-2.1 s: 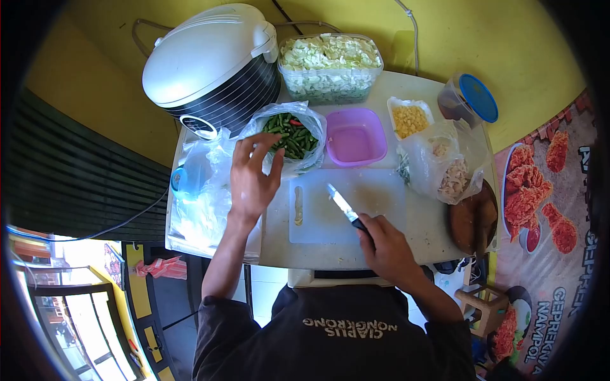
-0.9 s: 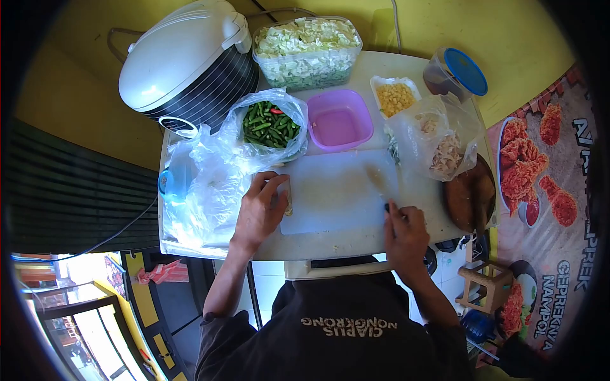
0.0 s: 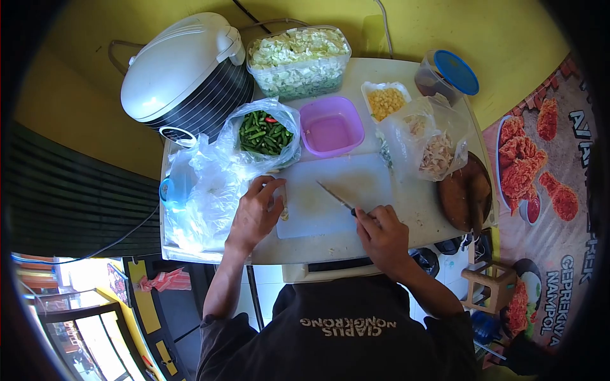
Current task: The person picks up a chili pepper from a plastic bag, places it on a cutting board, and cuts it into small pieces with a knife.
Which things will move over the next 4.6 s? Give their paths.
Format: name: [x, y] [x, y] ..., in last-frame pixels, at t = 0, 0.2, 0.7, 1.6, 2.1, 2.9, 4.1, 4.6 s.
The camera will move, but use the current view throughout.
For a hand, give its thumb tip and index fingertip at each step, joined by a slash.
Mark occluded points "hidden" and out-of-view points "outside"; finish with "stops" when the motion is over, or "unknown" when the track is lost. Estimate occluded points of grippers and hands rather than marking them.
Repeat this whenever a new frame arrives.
black-handled knife: [350, 209] [391, 179] [390, 187] [390, 190] [369, 196] [368, 193] [343, 137] [344, 142]
left hand: [280, 200]/[282, 182] [279, 200]/[283, 182] [249, 136]/[251, 126] [259, 139]/[257, 130] [316, 196]/[314, 178] [318, 194]/[319, 185] [320, 197]/[320, 189] [321, 197]/[322, 189]
right hand: [361, 222]/[359, 209] [395, 194]/[397, 182] [397, 200]/[399, 188] [392, 206]/[396, 193] [378, 210]/[379, 198] [381, 209]/[374, 189] [350, 152]/[351, 134] [351, 155]/[352, 138]

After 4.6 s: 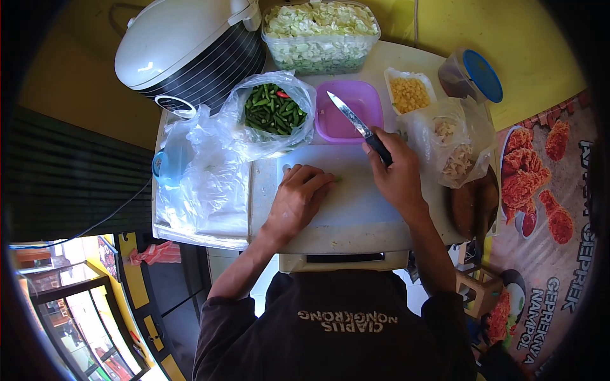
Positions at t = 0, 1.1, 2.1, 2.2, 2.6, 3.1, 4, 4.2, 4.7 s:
black-handled knife: [363, 130] [360, 195] [365, 202] [364, 203] [363, 206] [358, 201] [360, 201] [353, 194] [360, 199]
right hand: [369, 146]/[372, 127] [377, 226]/[366, 193] [377, 230]/[370, 198] [376, 229]/[369, 201] [377, 235]/[368, 202] [371, 233]/[362, 199] [373, 230]/[365, 197] [366, 224]/[358, 191] [374, 224]/[366, 193]

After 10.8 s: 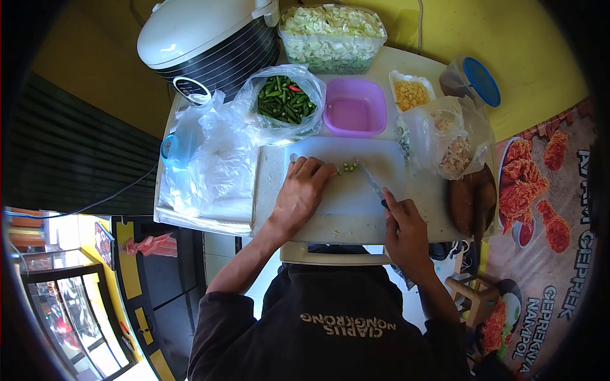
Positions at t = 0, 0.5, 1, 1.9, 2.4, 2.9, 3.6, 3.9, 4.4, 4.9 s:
black-handled knife: [379, 193] [369, 186] [370, 201] [367, 203] [381, 188] [377, 182] [371, 189] [372, 187] [389, 174] [377, 183]
green chili pepper: [339, 171] [345, 171] [344, 170] [348, 170] [362, 154] [370, 155] [369, 156] [369, 156] [368, 158] [373, 157]
left hand: [328, 177]/[330, 168] [326, 176]/[332, 162] [330, 172]/[335, 165] [332, 172]/[335, 165] [293, 170]/[291, 168] [274, 157]/[278, 145] [291, 114]/[287, 106] [291, 115]/[291, 106] [290, 107]/[290, 98] [328, 173]/[329, 163]
right hand: [389, 218]/[385, 189] [381, 215]/[375, 185] [380, 226]/[377, 198] [379, 227]/[374, 202] [389, 212]/[388, 189] [385, 205]/[383, 181] [382, 212]/[377, 189] [383, 210]/[378, 188] [400, 193]/[394, 172] [377, 201]/[384, 186]

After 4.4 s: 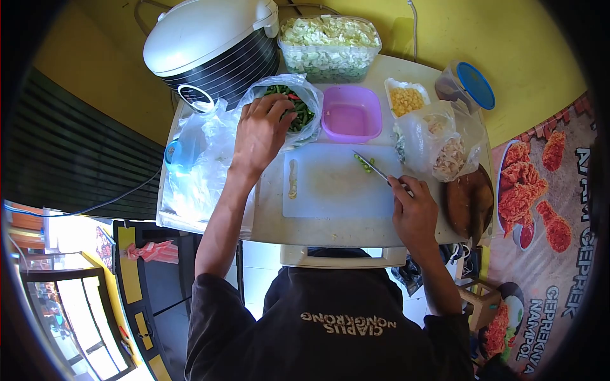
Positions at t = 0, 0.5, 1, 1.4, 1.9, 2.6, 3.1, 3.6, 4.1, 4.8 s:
black-handled knife: [385, 178] [374, 187] [361, 191] [360, 195] [356, 190] [363, 183] [358, 196] [354, 191] [358, 189] [347, 184]
left hand: [290, 115]/[289, 106] [326, 178]/[328, 168] [328, 181]/[330, 169] [327, 178]/[333, 168] [325, 180]/[333, 170] [324, 181]/[333, 170] [322, 184]/[333, 169] [321, 183]/[334, 168] [326, 181]/[332, 171] [325, 181]/[332, 171]
right hand: [397, 196]/[390, 176] [374, 204]/[381, 189] [373, 221]/[367, 192] [373, 224]/[365, 195] [369, 220]/[359, 190] [371, 212]/[366, 183] [370, 225]/[363, 195] [365, 221]/[358, 191] [368, 219]/[363, 189] [359, 215]/[352, 183]

